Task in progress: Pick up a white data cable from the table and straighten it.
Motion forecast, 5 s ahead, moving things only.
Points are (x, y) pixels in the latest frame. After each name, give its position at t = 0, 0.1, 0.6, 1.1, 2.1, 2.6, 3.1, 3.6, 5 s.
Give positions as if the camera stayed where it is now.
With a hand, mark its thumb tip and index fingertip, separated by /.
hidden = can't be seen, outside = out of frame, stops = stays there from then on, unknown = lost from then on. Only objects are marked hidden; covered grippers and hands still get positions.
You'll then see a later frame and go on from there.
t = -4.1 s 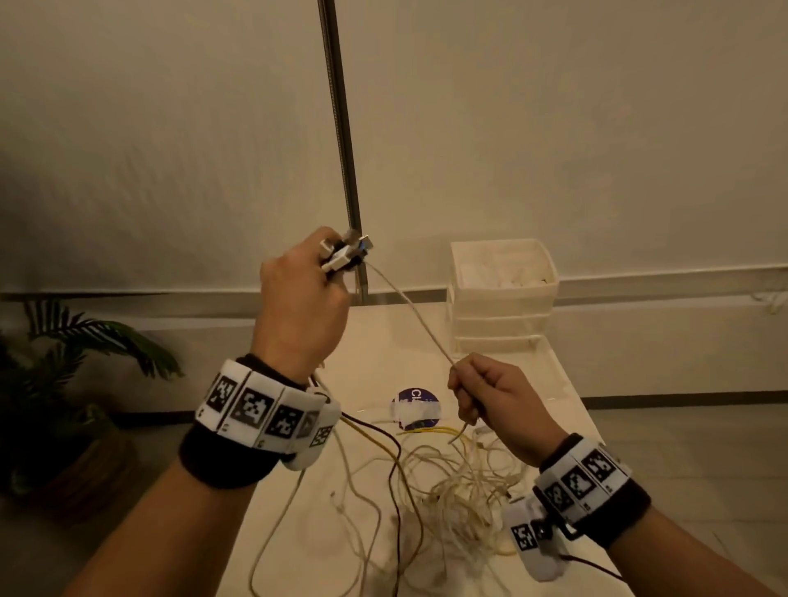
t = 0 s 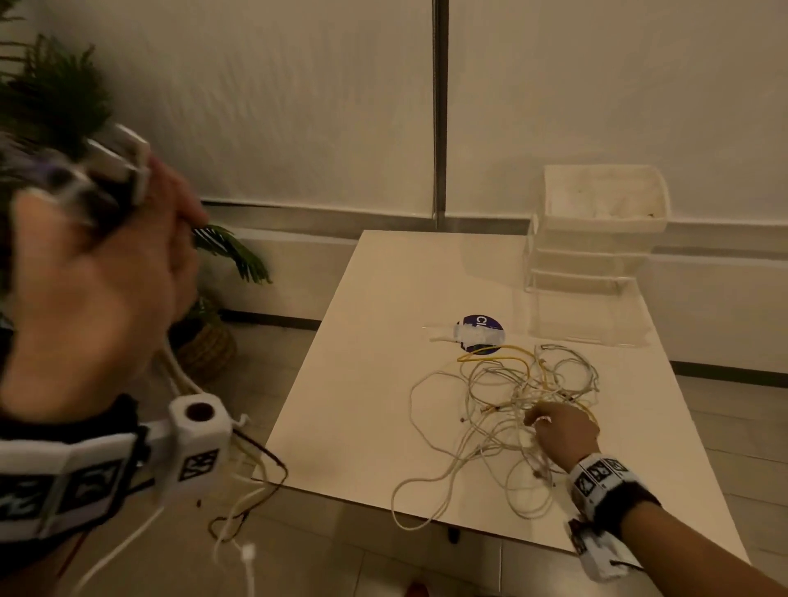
bundle of data cables: hidden hidden (419, 339) (417, 326) (440, 315) (465, 316) (459, 286) (423, 381) (429, 294)
white data cable: (474, 446) (474, 446) (485, 443) (484, 434) (533, 368) (524, 294) (511, 240) (549, 327) (530, 227)

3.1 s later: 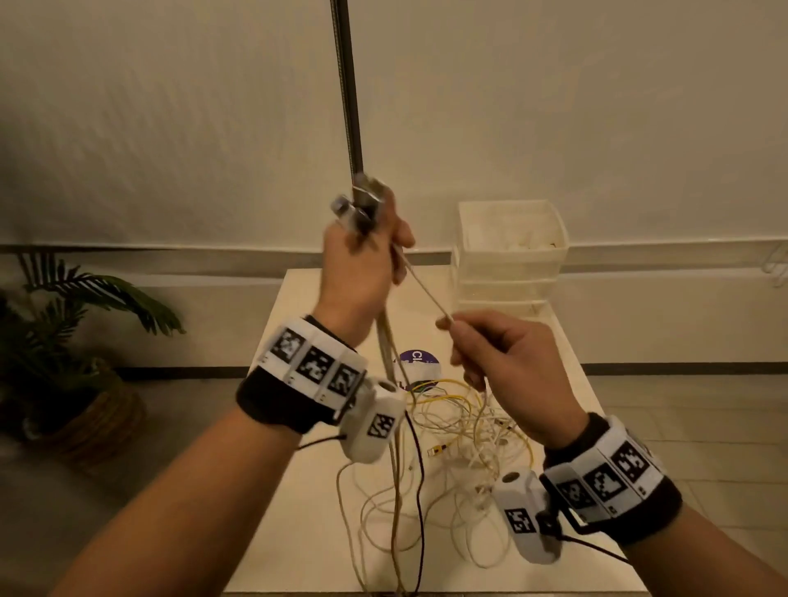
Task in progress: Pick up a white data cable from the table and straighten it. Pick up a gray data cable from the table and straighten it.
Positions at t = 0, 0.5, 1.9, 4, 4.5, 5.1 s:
bundle of data cables: (389, 357) (361, 466) (358, 363) hidden (421, 365) (381, 360)
white data cable: (437, 304) (484, 387) (454, 285) hidden hidden hidden
gray data cable: (504, 396) (504, 396) (504, 396) (504, 396) (504, 396) (503, 368)
left hand: (394, 192)/(407, 233) (466, 324)/(458, 336) (365, 172)/(379, 183) unknown
right hand: (459, 327)/(444, 327) (464, 323)/(459, 344) (480, 326)/(469, 346) unknown

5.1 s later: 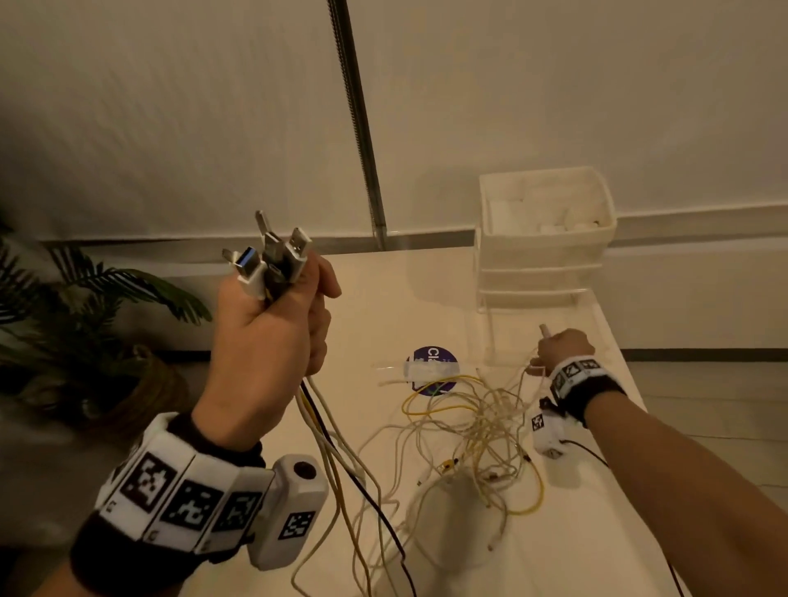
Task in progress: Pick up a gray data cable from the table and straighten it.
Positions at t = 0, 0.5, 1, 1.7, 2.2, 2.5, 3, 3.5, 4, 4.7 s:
bundle of data cables: (320, 425) (281, 448) (259, 466) (298, 471) (294, 506) (270, 451) (327, 512) (321, 486) (230, 397) (292, 397)
gray data cable: (520, 388) (472, 388) (489, 211) hidden hidden hidden hidden hidden (144, 468) (242, 327)
left hand: (308, 254)/(330, 297) (272, 252)/(304, 293) (256, 239)/(294, 288) (331, 275)/(369, 285) (370, 323)/(416, 303) (264, 218)/(290, 266) (466, 391)/(449, 384) (435, 377)/(421, 386) (224, 198)/(210, 178) (261, 170)/(275, 154)
right hand: (542, 342)/(541, 352) (534, 223)/(525, 240) outside (401, 304)/(367, 320) (386, 343)/(353, 388) (371, 400)/(350, 423) (458, 374)/(454, 414) (454, 371)/(446, 411) (479, 385)/(459, 414) (459, 354)/(453, 364)

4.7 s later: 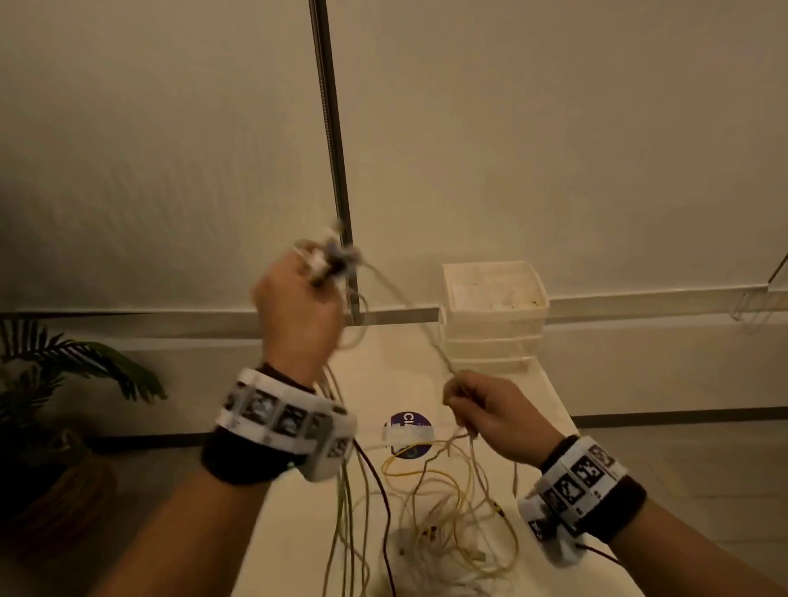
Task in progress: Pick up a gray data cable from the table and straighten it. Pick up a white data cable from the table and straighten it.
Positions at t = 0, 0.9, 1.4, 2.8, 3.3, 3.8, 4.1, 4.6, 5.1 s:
bundle of data cables: (342, 425) (345, 423) (365, 460) hidden hidden (322, 521) (357, 492) (370, 491) (379, 479)
gray data cable: (425, 330) (430, 338) (470, 406) hidden hidden hidden hidden hidden hidden
white data cable: hidden hidden hidden outside outside (468, 526) (456, 418) (421, 422) (445, 459)
left hand: (331, 260)/(341, 251) (354, 302)/(382, 290) (407, 348)/(441, 325) unknown
right hand: (454, 397)/(451, 404) (453, 350)/(447, 378) (439, 340)/(432, 364) unknown

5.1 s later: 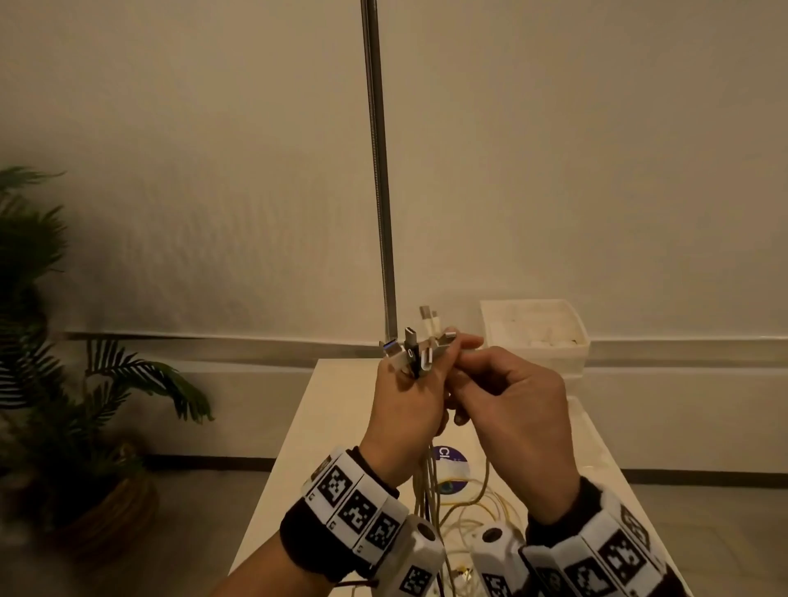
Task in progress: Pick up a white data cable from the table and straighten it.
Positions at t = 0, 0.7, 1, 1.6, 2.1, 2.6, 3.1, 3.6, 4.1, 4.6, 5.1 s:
bundle of data cables: (426, 486) (368, 456) (393, 469) (403, 473) (337, 416) (389, 462) (341, 442) (371, 455) (403, 470) (436, 485) (434, 467)
white data cable: (485, 478) (457, 393) (530, 463) (533, 457) (460, 372) (471, 384) (428, 407) hidden hidden hidden hidden
yellow data cable: (492, 507) (492, 507) (492, 507) (492, 507) (492, 507) (492, 507) (492, 507) (492, 507) (492, 507) (492, 507) (521, 446)
left hand: (458, 335)/(480, 344) (458, 365)/(461, 362) (454, 385)/(459, 401) (460, 371)/(484, 351) (349, 299)/(357, 299) (422, 350)/(447, 351) (359, 314)/(365, 330) unknown
right hand: (447, 369)/(437, 358) (475, 390)/(475, 421) (480, 385)/(476, 411) (485, 371)/(468, 389) (504, 391)/(497, 418) (483, 388)/(469, 411) (492, 471)/(481, 497) unknown

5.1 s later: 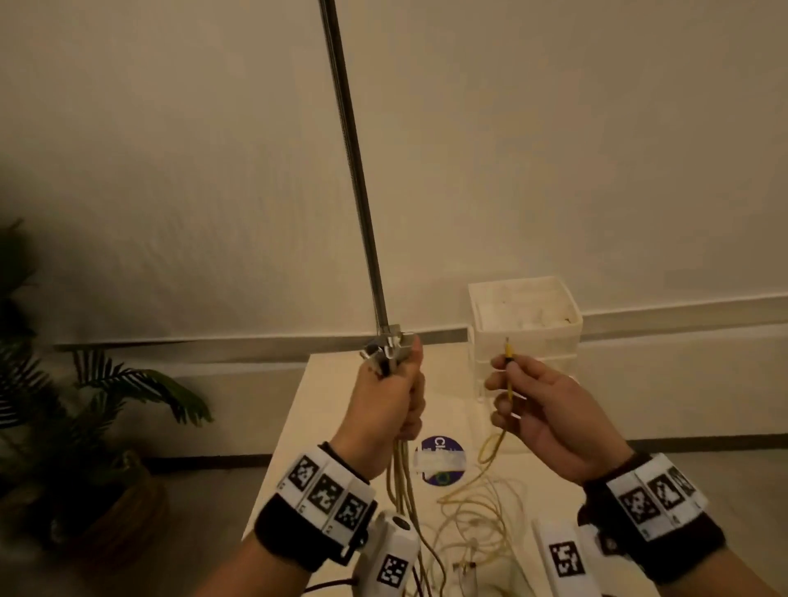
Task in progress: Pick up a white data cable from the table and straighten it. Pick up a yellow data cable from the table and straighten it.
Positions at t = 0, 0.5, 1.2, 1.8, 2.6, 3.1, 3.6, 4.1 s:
bundle of data cables: (400, 480) (383, 482) (331, 462) (285, 456) (316, 459) (371, 508) (302, 442) (364, 473)
yellow data cable: (495, 449) (432, 458) (364, 418) (386, 447) (413, 472) (439, 424) (424, 363) (442, 380)
left hand: (419, 336)/(401, 384) (398, 328)/(434, 334) (298, 304)/(330, 359) (277, 293)/(266, 349) (311, 305)/(290, 362) (437, 389)/(447, 404) (285, 291)/(290, 300) (395, 359)/(413, 364)
right hand: (509, 364)/(492, 363) (408, 360)/(398, 360) (396, 430)/(390, 438) (454, 462)/(459, 488) (496, 481)/(504, 512) (465, 413)/(470, 444) (489, 410)/(485, 435) (464, 387)/(450, 411)

